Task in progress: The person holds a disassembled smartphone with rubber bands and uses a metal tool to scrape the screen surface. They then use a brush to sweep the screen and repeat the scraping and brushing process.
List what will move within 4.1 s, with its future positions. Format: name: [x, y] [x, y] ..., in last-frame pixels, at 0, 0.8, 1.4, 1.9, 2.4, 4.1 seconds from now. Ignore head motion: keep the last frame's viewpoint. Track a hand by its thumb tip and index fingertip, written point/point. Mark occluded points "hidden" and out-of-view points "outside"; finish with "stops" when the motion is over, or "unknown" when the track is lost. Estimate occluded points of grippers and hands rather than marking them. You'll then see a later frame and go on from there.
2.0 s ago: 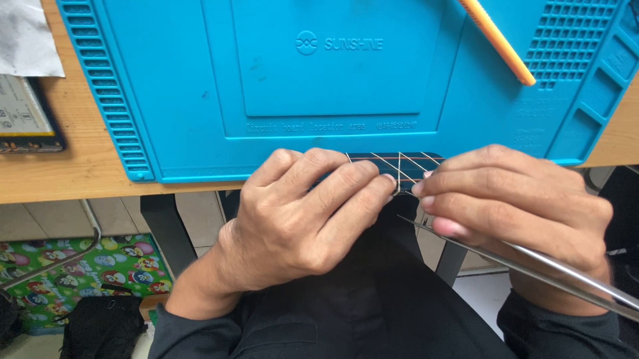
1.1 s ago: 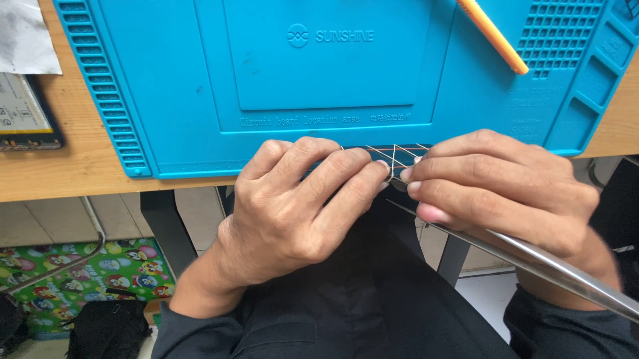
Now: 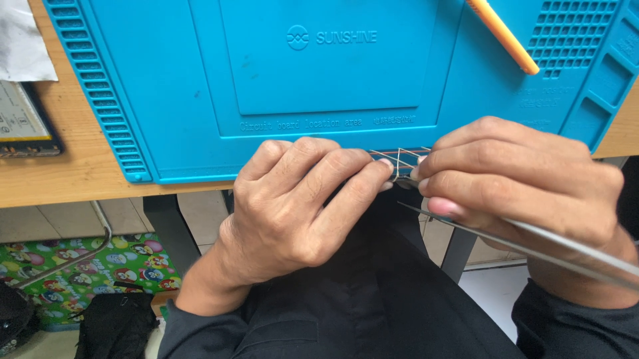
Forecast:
black smartphone wrapped in rubber bands: [375, 160] [376, 156] [371, 164] [366, 172] [364, 173] hidden
metal tweezers: [544, 247] [535, 235] [538, 252] [551, 257] [539, 283] [418, 46]
left hand: [372, 159]/[381, 165] [372, 161]/[380, 158] [375, 176]/[382, 174] [378, 192]/[384, 188] [378, 190]/[385, 187] unknown
right hand: [416, 205]/[425, 199] [425, 201]/[416, 188] [417, 218]/[418, 207] [413, 226]/[422, 213] [415, 235]/[419, 218] [474, 33]/[469, 24]

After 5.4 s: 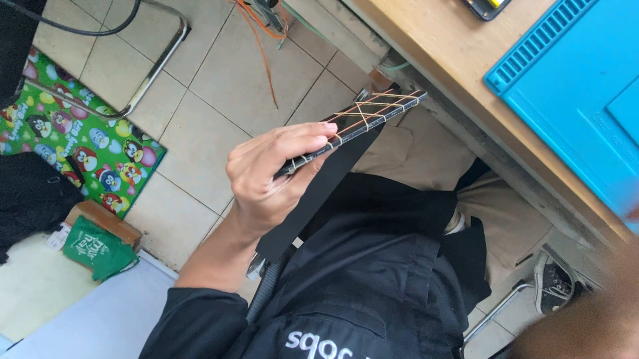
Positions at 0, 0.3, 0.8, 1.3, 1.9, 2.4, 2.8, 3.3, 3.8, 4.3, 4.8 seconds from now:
black smartphone wrapped in rubber bands: [347, 128] [351, 119] [361, 119] [367, 116] [377, 128] [402, 134] [417, 138] [450, 242] [468, 270] [469, 273] [460, 270]
orange toothbrush: hidden [388, 174] [388, 180] [428, 162] [419, 189] [451, 195] [385, 247] outside outside outside [638, 295]
left hand: [333, 147]/[326, 139] [336, 146]/[331, 136] [338, 152]/[332, 143] [342, 159]/[339, 151] [347, 164]/[342, 157] [366, 168]/[362, 160] [381, 166]/[382, 156] [426, 244]/[429, 230] [463, 289]/[459, 266] [461, 288]/[459, 276] [457, 295]/[462, 271]

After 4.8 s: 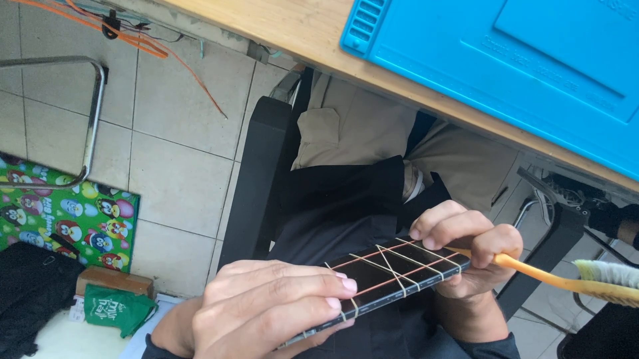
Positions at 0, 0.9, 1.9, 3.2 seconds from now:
black smartphone wrapped in rubber bands: [364, 284] [597, 166] [637, 230] outside
orange toothbrush: [534, 274] outside stops
left hand: [350, 326]/[340, 304] [558, 197]/[575, 182] [619, 241]/[631, 226] outside
right hand: [445, 276]/[476, 258] outside [617, 231]/outside outside

